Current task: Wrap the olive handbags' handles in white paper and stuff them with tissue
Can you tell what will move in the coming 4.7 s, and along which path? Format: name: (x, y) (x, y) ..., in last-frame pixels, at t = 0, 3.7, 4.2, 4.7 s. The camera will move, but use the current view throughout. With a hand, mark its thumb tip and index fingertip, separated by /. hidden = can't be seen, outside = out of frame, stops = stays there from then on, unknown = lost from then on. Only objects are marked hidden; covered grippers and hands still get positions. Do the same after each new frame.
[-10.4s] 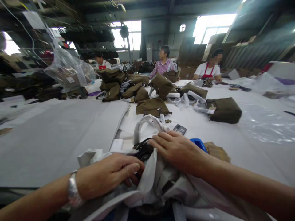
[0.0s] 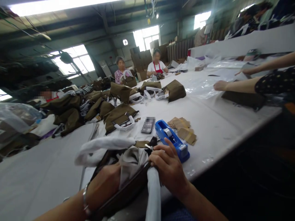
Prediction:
olive handbag with white-wrapped handles: (122, 181) (122, 198) (117, 205) (117, 200)
left hand: (123, 174)/(127, 176) (140, 191)/(142, 182) (125, 180)/(133, 174) (145, 161)/(146, 157)
right hand: (152, 159)/(148, 161) (139, 202)/(151, 208) (151, 160)/(153, 143) (151, 151)/(151, 156)

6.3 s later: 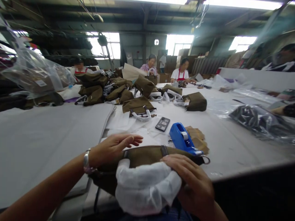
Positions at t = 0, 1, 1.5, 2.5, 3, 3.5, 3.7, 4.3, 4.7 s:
olive handbag with white-wrapped handles: (143, 169) (143, 160) (147, 166) (137, 165) (132, 158) (127, 152) (126, 150) (141, 150) (141, 158)
white serrated handle tie strip: hidden hidden hidden hidden (156, 155) (157, 149) (160, 150) (182, 157) (153, 155)
left hand: (135, 139)/(142, 139) (140, 129)/(138, 107) (142, 155)/(141, 166) (131, 110)/(129, 127) unknown
right hand: (171, 183)/(163, 165) (164, 139)/(163, 134) (173, 148)/(168, 160) (182, 141)/(179, 135) (163, 141)/(158, 139) (157, 150)/(159, 147) (159, 149)/(159, 147) (176, 152)/(173, 158) (154, 137)/(149, 138)

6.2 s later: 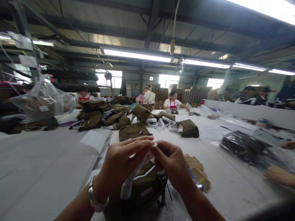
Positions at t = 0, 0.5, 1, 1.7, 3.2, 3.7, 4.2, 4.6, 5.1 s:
olive handbag with white-wrapped handles: (137, 192) (137, 186) (138, 190) (116, 181) stops
white serrated handle tie strip: (152, 147) (152, 145) (133, 174) stops
small white protective wrap piece: hidden hidden hidden (172, 185) (165, 218) (176, 187) (176, 183) (172, 184) (171, 186)
left hand: (148, 148)/(153, 144) (151, 145)/(150, 132) (142, 140)/(140, 128) (140, 146)/(140, 133) outside (146, 193)/(146, 185) (145, 192)/(146, 185) (145, 191)/(146, 182) (146, 189)/(147, 182)
right hand: (148, 147)/(147, 151) (151, 147)/(154, 140) (163, 164)/(156, 158) (171, 197)/(170, 188) outside/(161, 209) (173, 187)/(170, 184) (174, 181)/(170, 179) (169, 183)/(166, 181) (166, 184)/(163, 182)

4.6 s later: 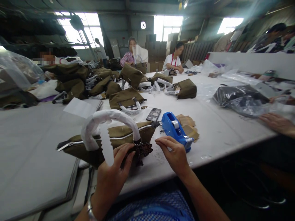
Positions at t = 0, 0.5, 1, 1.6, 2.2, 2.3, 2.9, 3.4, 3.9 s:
small white protective wrap piece: (161, 144) (160, 145) (162, 143) (156, 142) (147, 145) (147, 144) (145, 146) (143, 146) hidden
left hand: (132, 153)/(133, 146) (133, 152)/(134, 146) (126, 149)/(129, 144) (136, 146)/(134, 141) (138, 149)/(141, 147) (137, 149)/(140, 147) (140, 149)/(142, 145) (141, 149)/(143, 143) (140, 150)/(143, 147)
right hand: (158, 143)/(155, 142) (156, 144)/(152, 142) (159, 141)/(155, 139) (161, 145)/(157, 150) (150, 144)/(150, 136) (151, 143)/(151, 136) (149, 145)/(149, 143) (145, 148)/(144, 147) (147, 148)/(141, 149)

